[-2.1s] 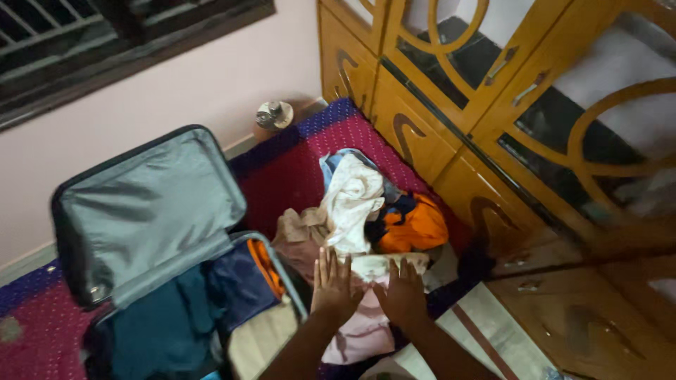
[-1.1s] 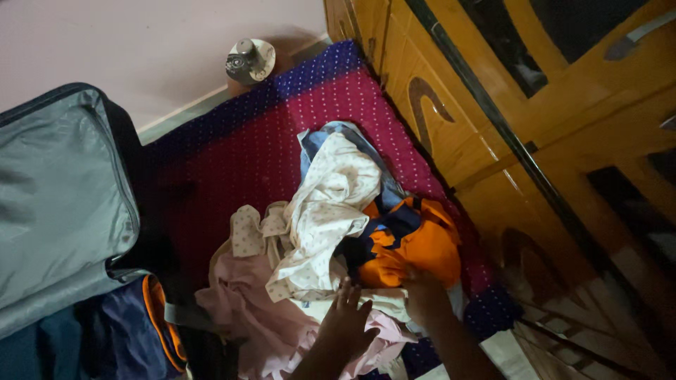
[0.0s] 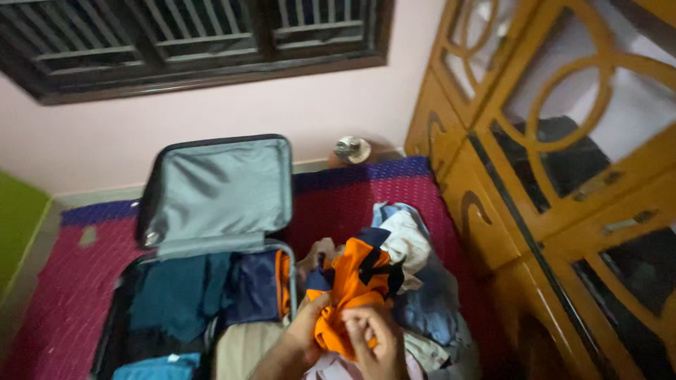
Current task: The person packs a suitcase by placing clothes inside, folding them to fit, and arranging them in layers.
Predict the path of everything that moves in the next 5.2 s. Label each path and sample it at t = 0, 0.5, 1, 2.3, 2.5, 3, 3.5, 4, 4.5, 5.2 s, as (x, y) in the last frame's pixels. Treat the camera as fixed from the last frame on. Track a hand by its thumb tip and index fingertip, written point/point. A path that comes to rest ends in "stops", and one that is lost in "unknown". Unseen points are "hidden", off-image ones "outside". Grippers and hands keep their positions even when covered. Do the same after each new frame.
orange and navy polo shirt: (354, 290) (259, 307) (172, 279) (77, 343) (85, 339) (58, 349) (58, 348) (59, 347) (51, 352) (75, 350)
left hand: (330, 296)/(342, 289) (239, 329)/(245, 284) (182, 342)/(170, 292) (146, 328)/(145, 343) (145, 327)/(146, 335) (148, 333)/(134, 344) (148, 330)/(135, 348) (159, 336)/(145, 353) (158, 335)/(146, 350) (167, 341)/(156, 352)
right hand: (351, 321)/(349, 317) (322, 270)/(315, 268) (233, 258)/(246, 230) (163, 330)/(177, 324) (175, 319)/(183, 317) (165, 330)/(163, 325) (163, 326)/(164, 324) (153, 336)/(158, 333) (137, 348)/(137, 340) (167, 351)/(173, 348)

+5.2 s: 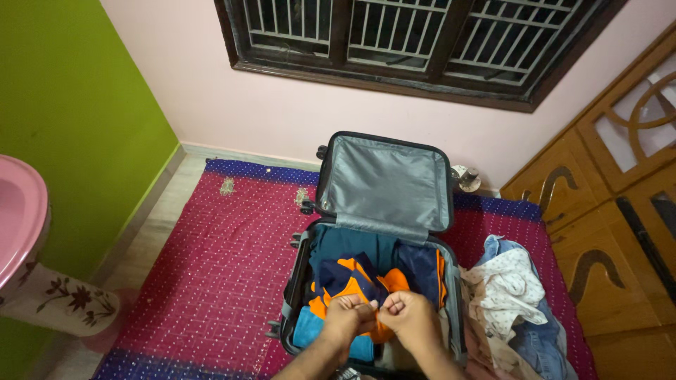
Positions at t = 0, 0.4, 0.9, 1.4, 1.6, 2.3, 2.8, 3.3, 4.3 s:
orange and navy polo shirt: (359, 287) (360, 286) (362, 288) (364, 289) (364, 289) (362, 285) (361, 290) (375, 295) (392, 301)
left hand: (377, 304)/(369, 310) (371, 308)/(368, 311) (375, 303)/(370, 312) (381, 305)/(372, 313) (382, 306)/(373, 313) (383, 307)/(379, 306) (397, 330)/(397, 311) (393, 342)/(397, 332) (361, 277)/(365, 261)
right hand: (379, 312)/(384, 311) (375, 316)/(383, 316) (382, 309)/(382, 308) (386, 313)/(386, 312) (391, 310)/(390, 310) (397, 308)/(389, 312) (406, 295)/(399, 291) (413, 279)/(408, 275) (439, 307)/(423, 296)

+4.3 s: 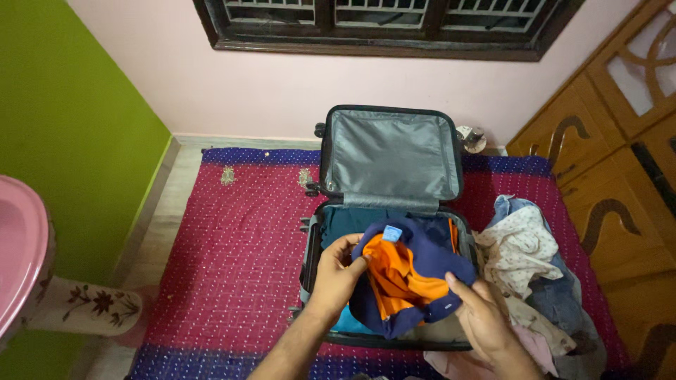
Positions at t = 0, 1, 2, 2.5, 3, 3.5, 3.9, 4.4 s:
orange and navy polo shirt: (404, 277) (415, 279) (424, 275) (435, 273) (416, 261) (418, 267) (418, 270) (428, 278)
left hand: (370, 256)/(372, 238) (351, 254)/(355, 239) (383, 242)/(391, 224) (407, 227)/(406, 207) (375, 213)/(386, 215) (406, 216)/(416, 217) (399, 214)/(412, 234) (434, 227)/(427, 206)
right hand: (451, 278)/(434, 268) (478, 266)/(488, 265) (488, 247)/(476, 232) (499, 220)/(482, 197) (470, 204)/(462, 202) (436, 209)/(441, 208) (425, 228)/(427, 214) (439, 240)/(422, 212)

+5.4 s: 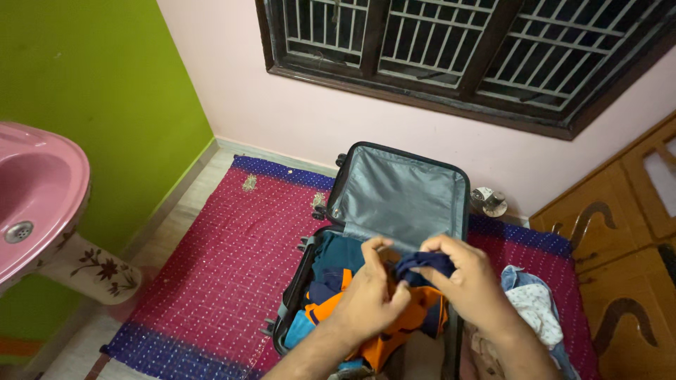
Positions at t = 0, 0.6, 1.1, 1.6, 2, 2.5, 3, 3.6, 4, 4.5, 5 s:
orange and navy polo shirt: (401, 317) (417, 292) (410, 275) (426, 288) (428, 275) (436, 293) (417, 333) (433, 312) (438, 306) (411, 342) (400, 366)
left hand: (406, 286)/(386, 241) (373, 280)/(376, 277) (342, 259)/(350, 247) (398, 317)/(384, 311) (355, 258)/(352, 263) (373, 303)/(375, 298) (376, 305)/(402, 275) (355, 286)/(347, 279) (362, 332)/(361, 313) (348, 299)/(353, 296) (396, 361)/(422, 364)
right hand: (416, 270)/(423, 254) (472, 229)/(481, 217) (501, 218)/(514, 210) (480, 222)/(492, 215) (528, 222)/(542, 213) (506, 253)/(516, 237) (487, 352)/(498, 338) (533, 281)/(540, 266) (512, 281)/(520, 269) (510, 379)/(508, 367) outside

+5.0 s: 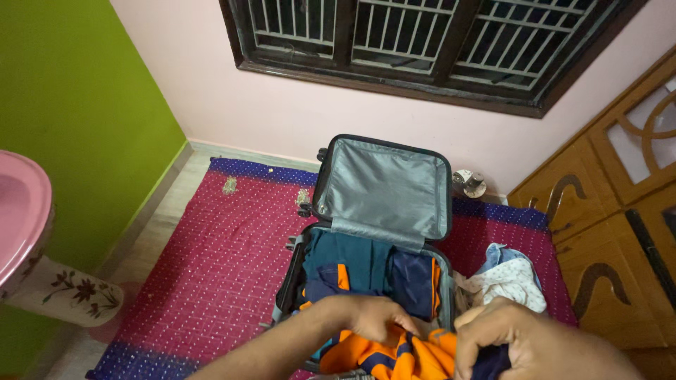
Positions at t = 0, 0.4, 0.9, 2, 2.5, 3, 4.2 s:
orange and navy polo shirt: (396, 354) (412, 295) (418, 277) (395, 266) (393, 142) (425, 100) (370, 296)
left hand: (392, 347)/(417, 347) (352, 266)/(368, 252) (342, 254)/(327, 258) (308, 223)/(308, 220) (325, 105)/(319, 106) (309, 77)/(314, 70) (271, 330)/(283, 314)
right hand: outside (492, 280)/(491, 267) (532, 228)/(547, 220) (481, 257)/(478, 246) (518, 114)/(515, 89) (528, 61)/(534, 43) (467, 349)/(466, 330)

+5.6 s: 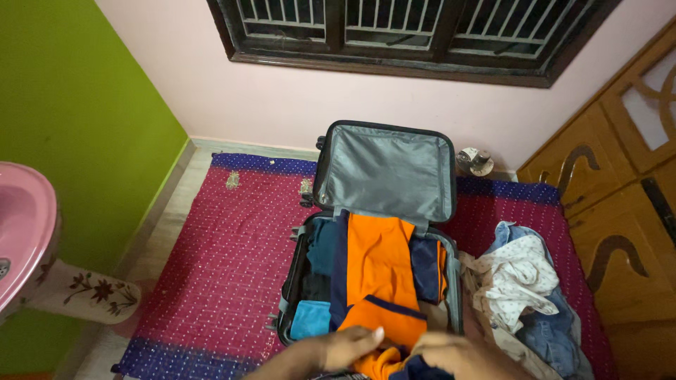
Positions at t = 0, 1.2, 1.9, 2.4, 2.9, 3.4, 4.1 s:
orange and navy polo shirt: (378, 290) (378, 281) (386, 276) (406, 210) (405, 115) (385, 229) (381, 262)
left hand: (380, 334)/(386, 347) (376, 345)/(380, 336) (372, 306)/(377, 279) (395, 190)/(394, 170) (387, 82)/(395, 65) (359, 281)/(380, 254) (358, 337)/(365, 312)
right hand: (431, 376)/(422, 368) (389, 347)/(376, 294) (398, 304)/(394, 268) (421, 183)/(410, 171) (436, 87)/(424, 56) (407, 282)/(387, 258) (390, 337)/(381, 303)

